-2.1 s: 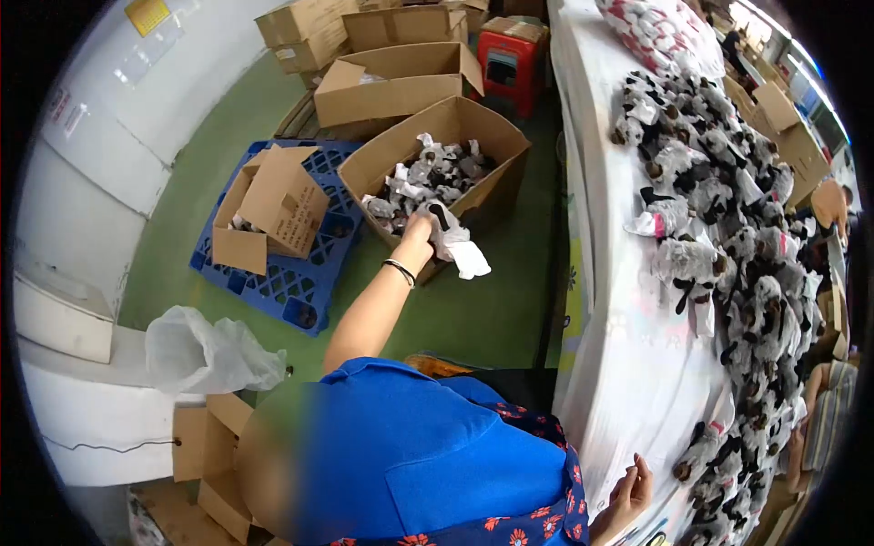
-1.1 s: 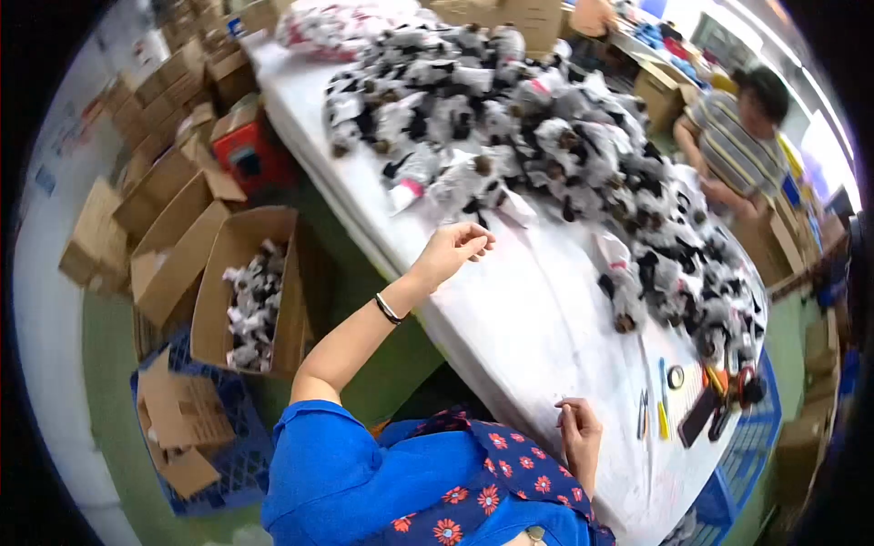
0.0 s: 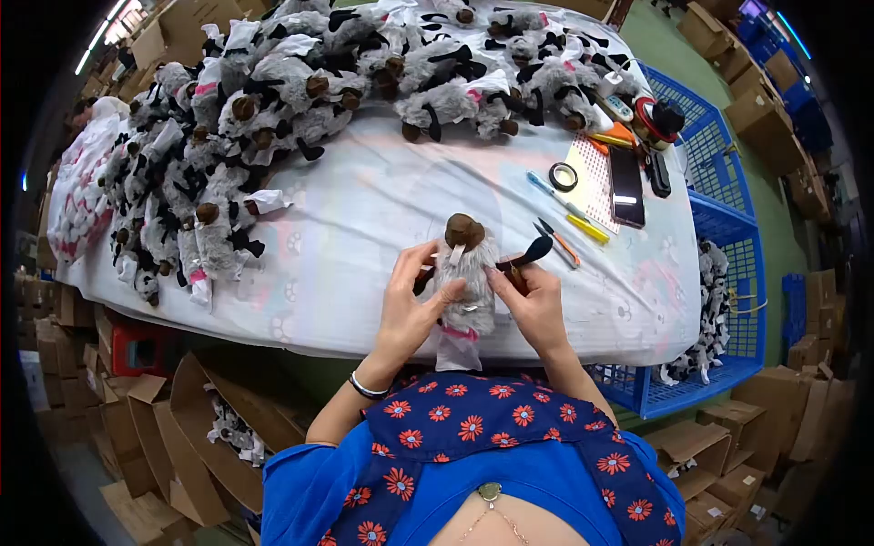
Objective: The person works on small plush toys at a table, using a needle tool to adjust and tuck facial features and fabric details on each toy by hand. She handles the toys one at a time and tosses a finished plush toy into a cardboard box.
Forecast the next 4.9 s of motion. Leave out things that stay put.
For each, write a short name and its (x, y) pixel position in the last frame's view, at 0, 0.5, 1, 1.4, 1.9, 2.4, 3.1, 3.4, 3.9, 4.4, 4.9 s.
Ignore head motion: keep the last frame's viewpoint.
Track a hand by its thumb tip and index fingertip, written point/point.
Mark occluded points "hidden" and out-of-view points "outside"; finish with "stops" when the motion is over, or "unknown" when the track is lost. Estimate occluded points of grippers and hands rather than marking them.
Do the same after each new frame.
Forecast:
grey plush toy with brown hat: (466, 277) (461, 270) (475, 297) (471, 312) (471, 324) (469, 326) (472, 327) (472, 327) (474, 327) (480, 326) (475, 331)
thin needle tool: (516, 269) (509, 271) (501, 272) (495, 273) (492, 304) (495, 316) (503, 306) (497, 303) (491, 297) (492, 289) (500, 293)
left hand: (464, 284)/(453, 257) (465, 281)/(467, 248) (476, 293)/(481, 264) (473, 286)/(477, 270) (479, 317)/(479, 280) (480, 321)/(476, 278) (478, 315)/(472, 288) (480, 320)/(476, 289) (479, 318)/(478, 290) (481, 308)/(480, 286) (477, 310)/(472, 285)
right hand: (486, 280)/(485, 273) (484, 312)/(481, 297) (492, 277)/(501, 288) (487, 284)/(494, 291) (499, 306)/(504, 305) (509, 320)/(519, 322) (515, 311)/(524, 317) (508, 309)/(517, 310) (497, 302)/(507, 302) (498, 294)/(505, 294) (507, 297)/(517, 295)

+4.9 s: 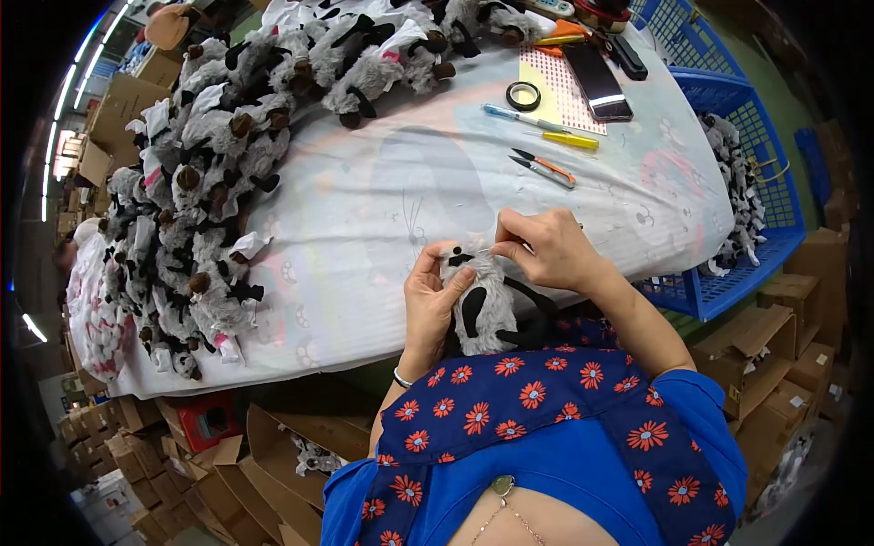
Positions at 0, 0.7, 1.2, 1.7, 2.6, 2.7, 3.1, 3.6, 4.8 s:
grey plush toy with brown hat: (479, 296) (479, 298) (482, 297) (483, 299) (461, 252) (463, 252) (457, 264) stops
thin needle tool: (492, 247) (474, 249) (478, 248) (487, 256) (483, 239) (485, 241) (473, 260) (493, 243) hidden
left hand: (473, 273)/(460, 249) (481, 279)/(469, 254) (483, 274)/(469, 255) (486, 282)/(471, 260) (472, 257)/(466, 241) (467, 262)/(461, 243) (472, 276)/(452, 234) (470, 260)/(443, 221) (473, 270)/(450, 223)
right hand: (500, 249)/(511, 243) (483, 259)/(492, 255) (493, 256)/(505, 249) (505, 261)/(506, 255) (492, 249)/(497, 248) (493, 251)/(499, 250) (479, 268)/(487, 266) (501, 253)/(506, 246) (491, 257)/(502, 257)

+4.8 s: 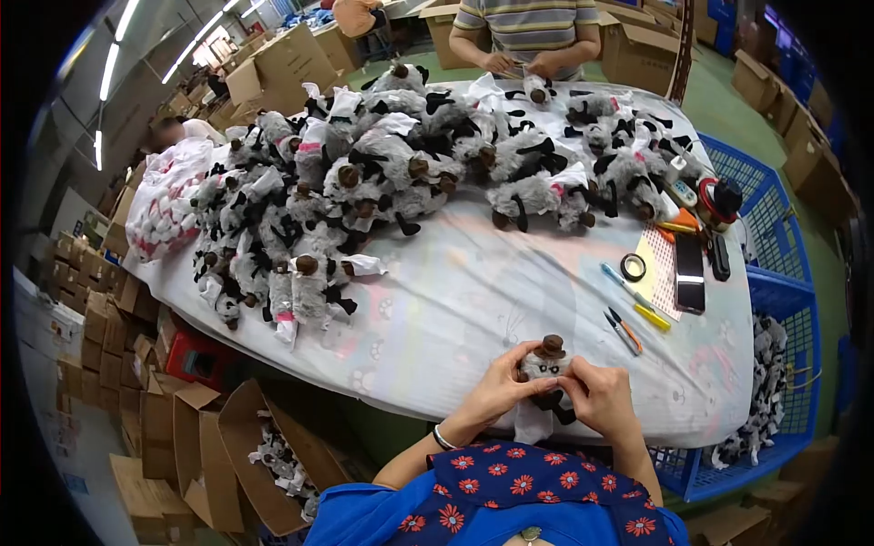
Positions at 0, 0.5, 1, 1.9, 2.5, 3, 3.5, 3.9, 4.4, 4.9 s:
grey plush toy with brown hat: (544, 374) (543, 374) (544, 376) (551, 380) (552, 372) (552, 365) (537, 359) (544, 356) (533, 344) (519, 337)
thin needle tool: hidden (569, 364) (578, 357) (569, 370) (577, 369) (593, 354) (566, 354) (589, 351) (578, 367) (569, 381)
left hand: (551, 386)/(548, 344) (552, 385)/(550, 349) (553, 385)/(549, 349) (554, 379)/(556, 355) (550, 382)/(552, 347) (554, 386)/(553, 345) (521, 359)/(515, 343) (541, 367)/(542, 357) (543, 369)/(538, 346) (542, 373)/(538, 349)
right hand: (569, 382)/(577, 385) (577, 367)/(585, 370) (588, 366)/(595, 369) (574, 378)/(580, 382) (581, 379)/(585, 380) (595, 365)/(598, 361) (562, 371)/(562, 372) (578, 360)/(577, 369) (557, 387)/(551, 384) (571, 388)/(575, 397)

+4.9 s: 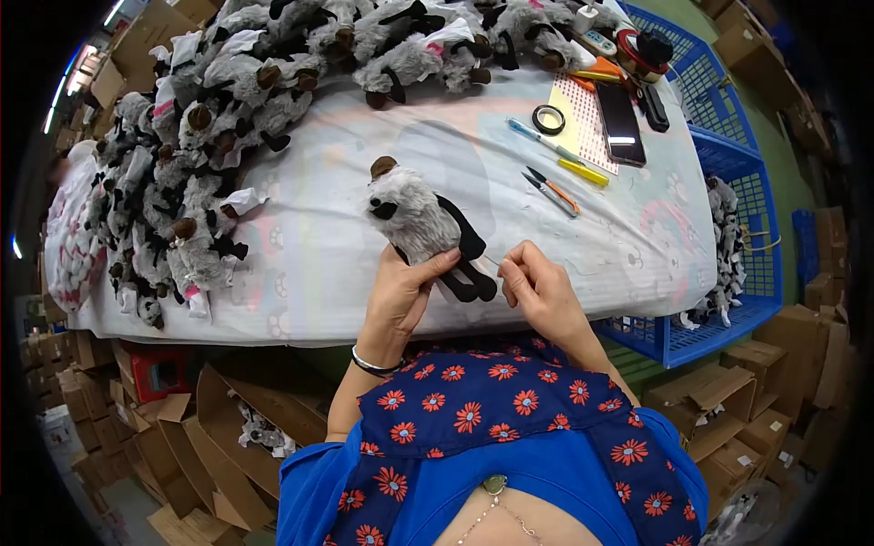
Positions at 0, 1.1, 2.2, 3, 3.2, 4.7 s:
grey plush toy with brown hat: (417, 224) (423, 233) (424, 231) (433, 219) (439, 218) (472, 221)
thin needle tool: (494, 263) hidden (485, 278) (491, 252) hidden hidden
left hand: (456, 260)/(446, 231) (458, 268)/(447, 242) (463, 265)/(450, 239) (454, 256)/(444, 227) (453, 256)/(443, 229) (469, 241)/(474, 248)
right hand: (499, 271)/(507, 282) (485, 276)/(497, 280) (484, 282)/(497, 289) (488, 266)/(494, 272) (467, 281)/(474, 284) (473, 258)/(474, 228)

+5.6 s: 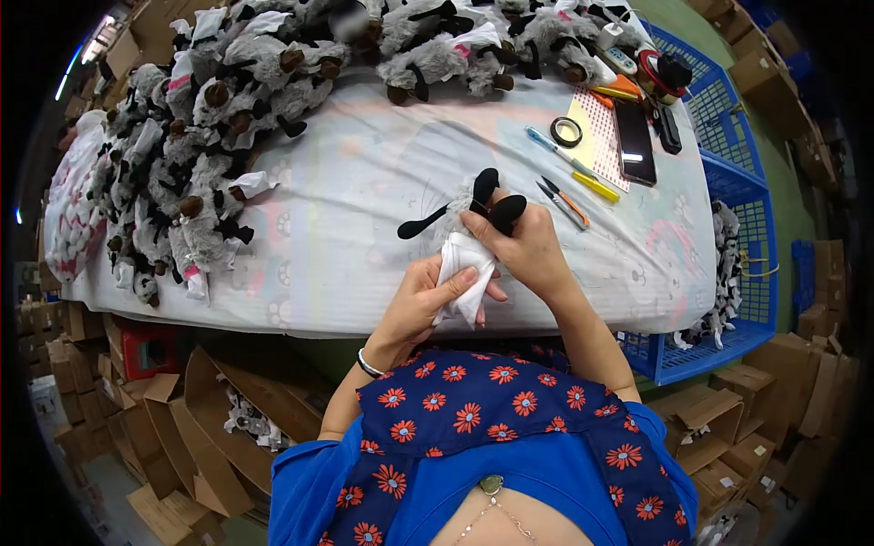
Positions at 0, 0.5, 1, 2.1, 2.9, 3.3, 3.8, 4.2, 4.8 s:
grey plush toy with brown hat: (467, 222) (439, 211) (420, 205) (477, 236) (449, 219) (444, 235) (426, 225) (445, 228) (493, 259)
thin needle tool: hidden (504, 245) (506, 261) (458, 307) hidden hidden hidden hidden (535, 204)
left hand: (478, 274)/(490, 269) (464, 263)/(468, 250) (428, 238)/(453, 227) (458, 243)/(448, 227) (466, 264)/(475, 242) (467, 276)/(466, 242) (438, 240)/(442, 223) (451, 250)/(458, 235) (498, 295)/(495, 258)
right hand: (472, 229)/(485, 226) (493, 260)/(504, 252) (481, 283)/(481, 284) (478, 292)/(463, 282) (478, 269)/(480, 254) (467, 301)/(466, 298) (479, 291)/(486, 292) (478, 285)/(486, 288) (511, 209)/(516, 213)

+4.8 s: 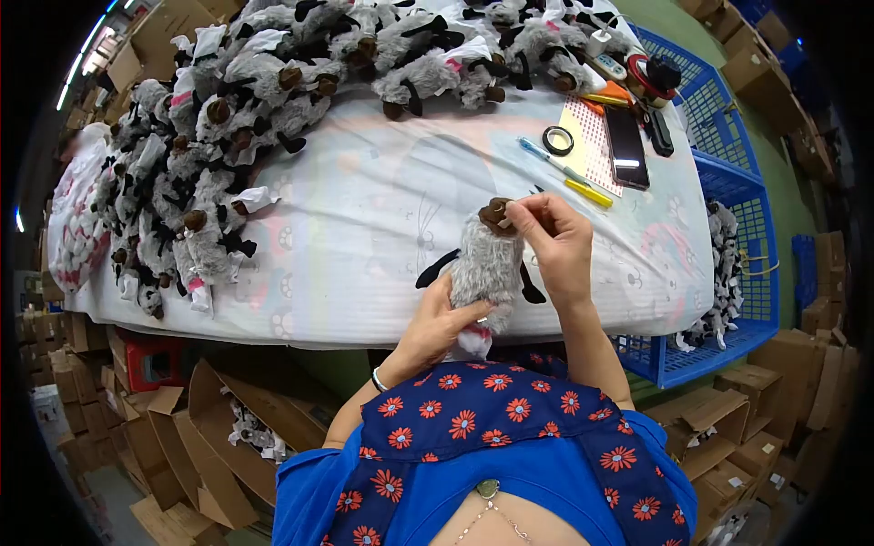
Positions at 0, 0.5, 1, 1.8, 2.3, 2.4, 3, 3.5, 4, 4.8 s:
grey plush toy with brown hat: (488, 266) (637, 202) hidden hidden hidden hidden hidden hidden hidden hidden
grey plush toy with brown hat: (206, 248) (206, 248) (211, 233) (461, 281) (471, 307) (473, 307) (474, 320) (476, 325) stops
thin needle tool: (526, 212) (609, 270) (582, 279) (491, 245) (493, 249) (491, 253) (491, 286) (486, 293) stops
left hand: (494, 302)/(490, 266) (470, 275)/(471, 251) (231, 238)/(201, 236) (457, 267)/(459, 234) (462, 272)/(471, 256) (466, 281)/(474, 265) (475, 302)/(477, 277) (481, 312)/(487, 290) (478, 309)/(480, 291) (478, 309)/(479, 289)
right hand: (503, 218)/(508, 221) (657, 215)/(646, 205) (580, 223)/(564, 222) (484, 257)/(493, 268) (484, 267)/(490, 280) (491, 266)/(494, 279) (502, 287)/(502, 285) (491, 299)/(494, 305) (503, 301)/(505, 301) (496, 306)/(500, 306)

